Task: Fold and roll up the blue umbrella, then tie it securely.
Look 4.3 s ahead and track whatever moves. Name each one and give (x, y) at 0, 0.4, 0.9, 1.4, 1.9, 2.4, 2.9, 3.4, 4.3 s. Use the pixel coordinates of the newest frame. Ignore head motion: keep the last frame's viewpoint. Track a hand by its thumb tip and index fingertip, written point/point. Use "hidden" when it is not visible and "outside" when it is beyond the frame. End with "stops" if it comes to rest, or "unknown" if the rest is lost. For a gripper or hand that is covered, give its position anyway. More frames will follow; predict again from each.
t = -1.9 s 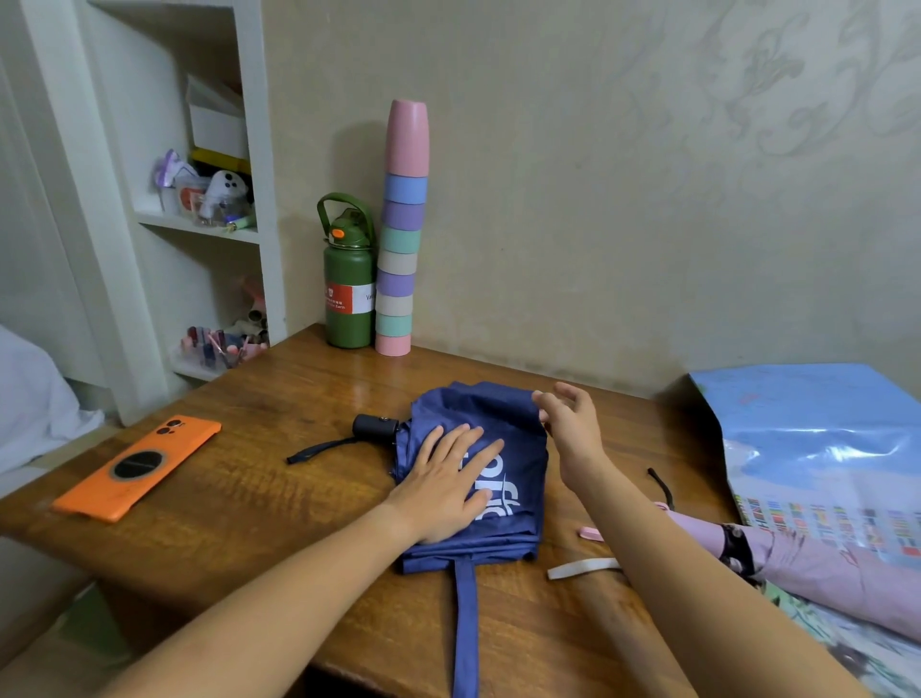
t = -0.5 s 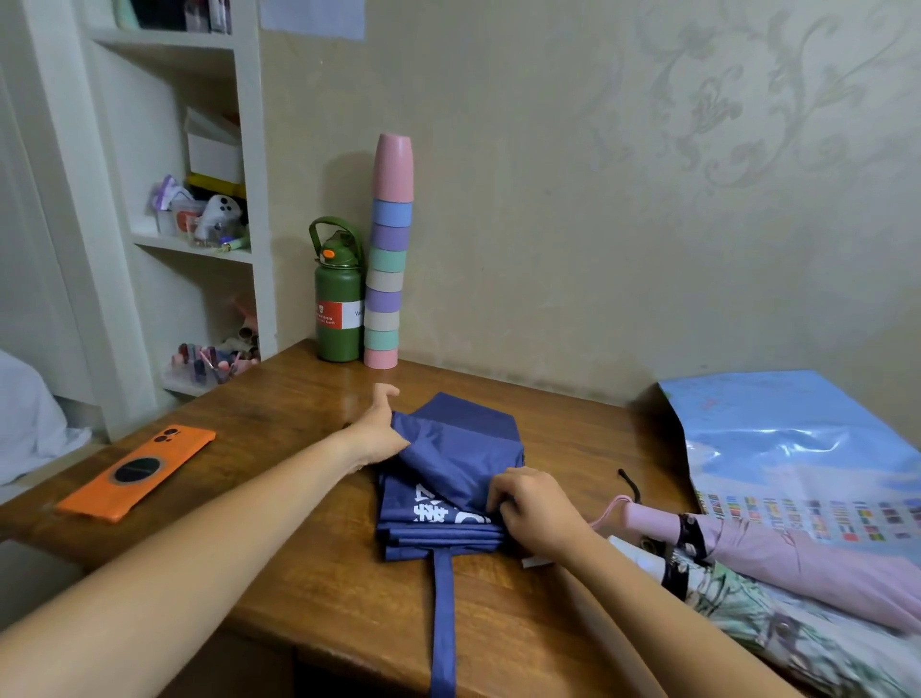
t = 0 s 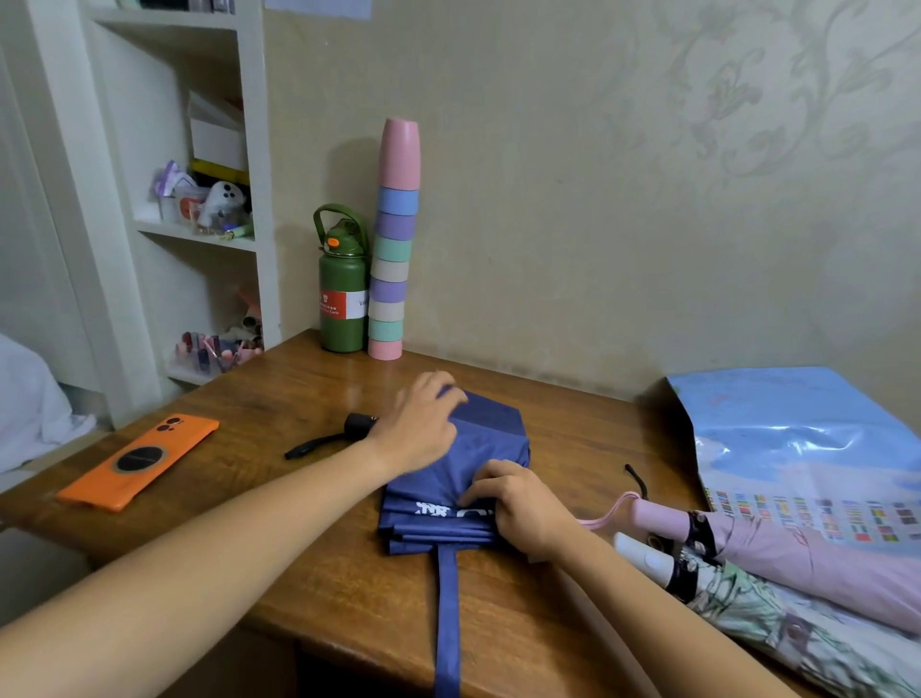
left hand: (446, 417)/(463, 393) (477, 484)/(482, 433) (481, 500)/(482, 437) (477, 486)/(467, 434) (401, 383)/(434, 425) (386, 430)/(413, 425) (425, 447)/(398, 466) (419, 468)/(380, 446) (475, 524)/(463, 431)
right hand: (506, 503)/(463, 505) (515, 456)/(496, 445) (507, 387)/(528, 389) (507, 416)/(508, 408) (506, 486)/(494, 479) (507, 477)/(497, 471) (502, 488)/(495, 460) (497, 492)/(484, 490) (515, 421)/(517, 430)

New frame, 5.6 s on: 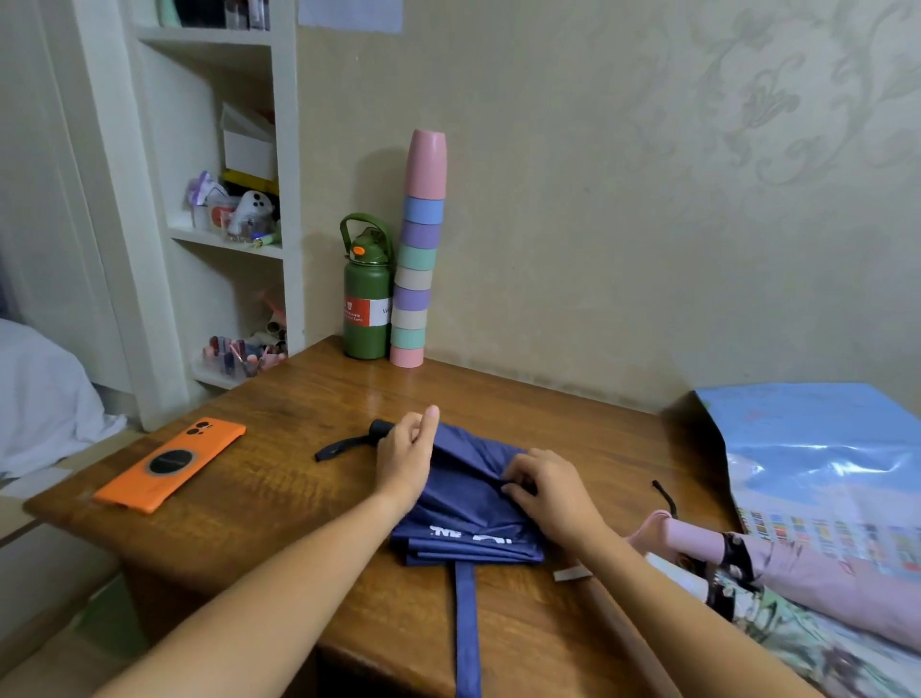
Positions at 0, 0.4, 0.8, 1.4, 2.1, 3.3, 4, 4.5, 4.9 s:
left hand: (436, 409)/(434, 431) (433, 450)/(444, 411) (471, 467)/(475, 426) (475, 477)/(476, 424) (478, 461)/(475, 413) (483, 469)/(477, 420) (484, 492)/(459, 453) (466, 499)/(464, 463) (471, 502)/(470, 469)
right hand: (507, 490)/(505, 483) (505, 501)/(510, 500) (518, 490)/(500, 502) (482, 467)/(486, 425) (473, 552)/(463, 490) (482, 477)/(491, 440) (478, 487)/(503, 457) (489, 507)/(501, 452) (492, 493)/(500, 453)

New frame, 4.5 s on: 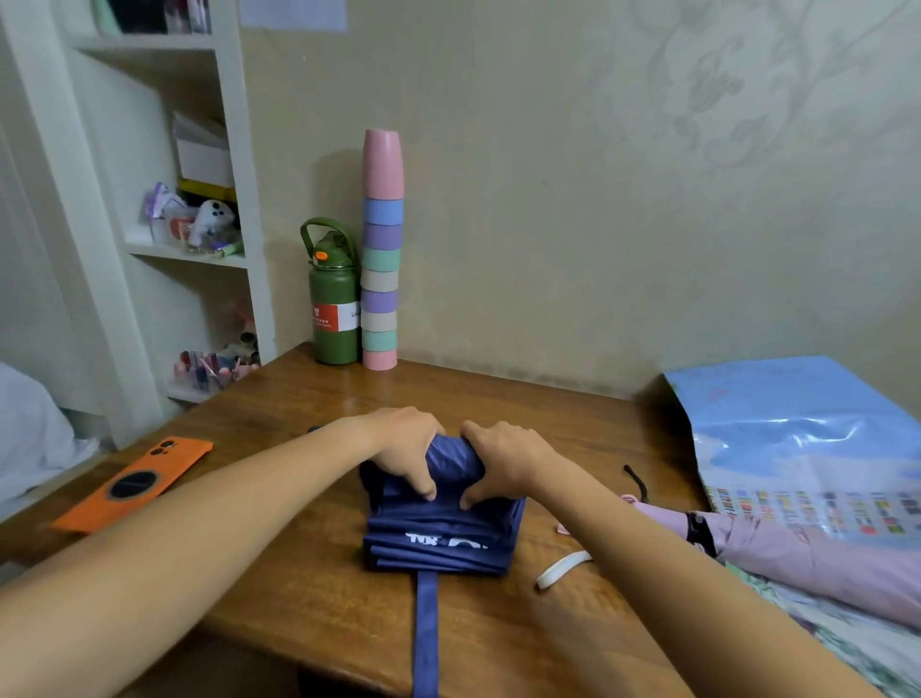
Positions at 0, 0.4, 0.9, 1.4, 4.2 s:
left hand: (436, 498)/(433, 463) (438, 501)/(438, 467) (448, 502)/(440, 456) (443, 473)/(441, 458) (384, 486)/(378, 496)
right hand: (460, 504)/(470, 448) (461, 490)/(468, 450) (470, 483)/(482, 464) (466, 488)/(478, 458) (463, 419)/(454, 424)

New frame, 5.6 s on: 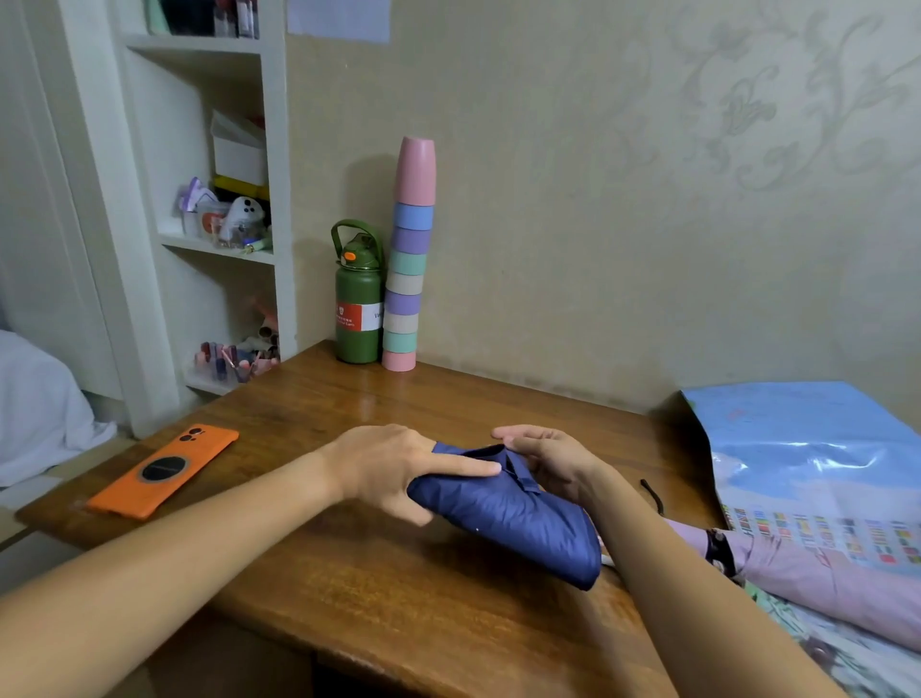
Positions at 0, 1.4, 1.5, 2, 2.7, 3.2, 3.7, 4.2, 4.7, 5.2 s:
blue folding umbrella: (486, 507) (415, 432) (417, 435) (418, 467) (444, 493) (432, 494) (428, 475) (441, 461) (433, 478) (428, 479)
left hand: (436, 507)/(497, 458) (407, 441)/(403, 441) (404, 442)/(403, 445) (413, 480)/(409, 467) (445, 502)/(426, 497) (443, 453)/(424, 490) (453, 493)/(442, 485) (442, 483)/(460, 450) (436, 508)/(429, 478) (454, 494)/(428, 467)
right hand: (507, 448)/(492, 440) (474, 452)/(479, 475) (469, 446)/(476, 471) (467, 434)/(457, 451) (479, 445)/(466, 446) (456, 530)/(455, 469) (463, 487)/(455, 442) (458, 505)/(466, 474) (448, 502)/(450, 457) (463, 482)/(472, 475)

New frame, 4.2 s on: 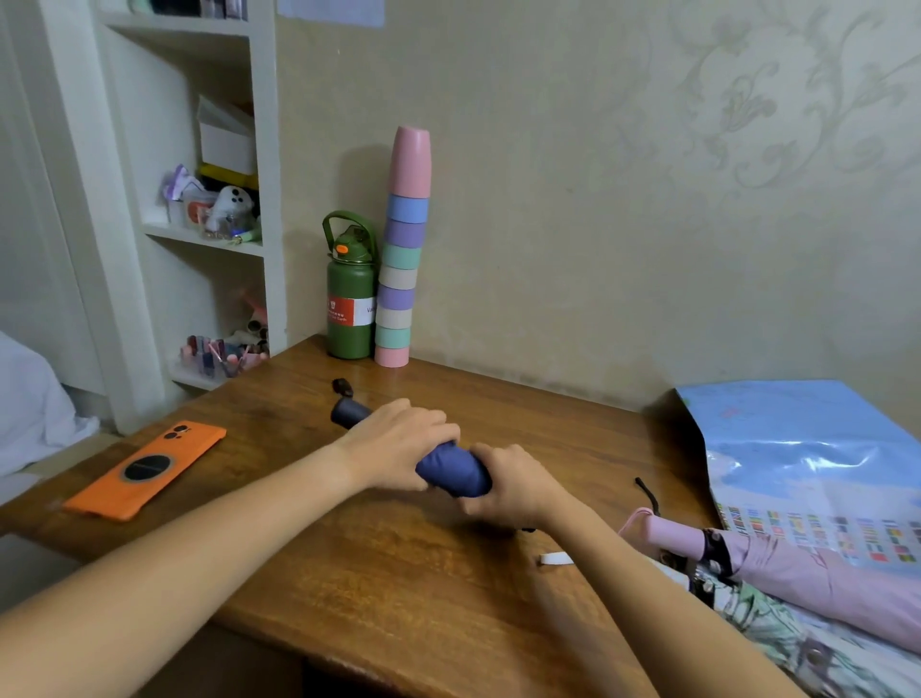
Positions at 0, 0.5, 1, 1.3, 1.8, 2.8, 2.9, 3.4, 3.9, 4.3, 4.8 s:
blue folding umbrella: (436, 459) (428, 477) (423, 478) (424, 475) (421, 475) (423, 500) (433, 498) (548, 488) (816, 595) (777, 580) (788, 582)
left hand: (437, 482)/(455, 448) (431, 507)/(423, 477) (449, 493)/(422, 465) (449, 487)/(425, 459) (447, 477)/(426, 467) (444, 518)/(435, 477) (446, 525)/(445, 482) (556, 507)/(566, 469) (881, 648)/(866, 575) (852, 639)/(820, 569) (874, 656)/(843, 578)
right hand: (453, 505)/(461, 472) (442, 501)/(445, 456) (458, 481)/(468, 473) (454, 472)/(456, 473) (440, 466)/(443, 463) (451, 519)/(457, 478) (453, 522)/(458, 487) (603, 456)/(584, 468) (893, 576)/(863, 587) (886, 574)/(857, 570) outside

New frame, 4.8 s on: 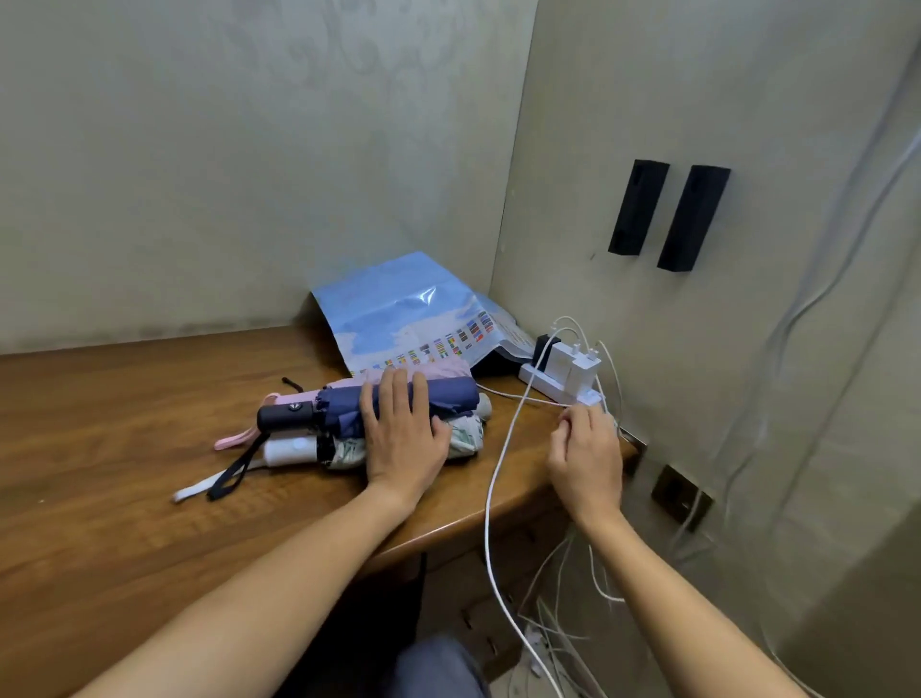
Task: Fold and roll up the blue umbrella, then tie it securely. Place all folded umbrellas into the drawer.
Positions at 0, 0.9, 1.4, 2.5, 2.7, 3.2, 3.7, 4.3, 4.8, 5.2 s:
blue folding umbrella: (381, 404) (387, 407) (387, 407) (387, 407) (376, 411) (369, 409) (366, 409) (400, 353) (570, 472) (606, 556)
pink folding umbrella: (396, 376) (396, 376) (396, 376) (396, 376) (396, 376) (360, 385) (371, 381) (421, 326) (576, 455) (658, 534)
wooden desk drawer: (497, 535) (516, 537) (532, 568) (563, 623) stops
white charging cable: (489, 496) (489, 496) (401, 555) (391, 560) (393, 547) (401, 521) (397, 533) (423, 535) stops
left hand: (433, 421)/(415, 384) (489, 461)/(484, 406) (420, 557)/(465, 489) (406, 573)/(443, 488) (413, 568)/(430, 471) (410, 560)/(422, 461) (412, 563)/(411, 462) (406, 467)/(393, 425) (447, 484)/(407, 421) (440, 482)/(414, 433)
right hand: (568, 426)/(564, 427) (493, 558)/(503, 562) (507, 591)/(527, 613) (508, 566)/(501, 597) (407, 434)/(394, 400) (381, 452)/(380, 372) (379, 436)/(387, 374) (393, 389)/(435, 334) (575, 520)/(555, 454) (620, 601)/(614, 530)

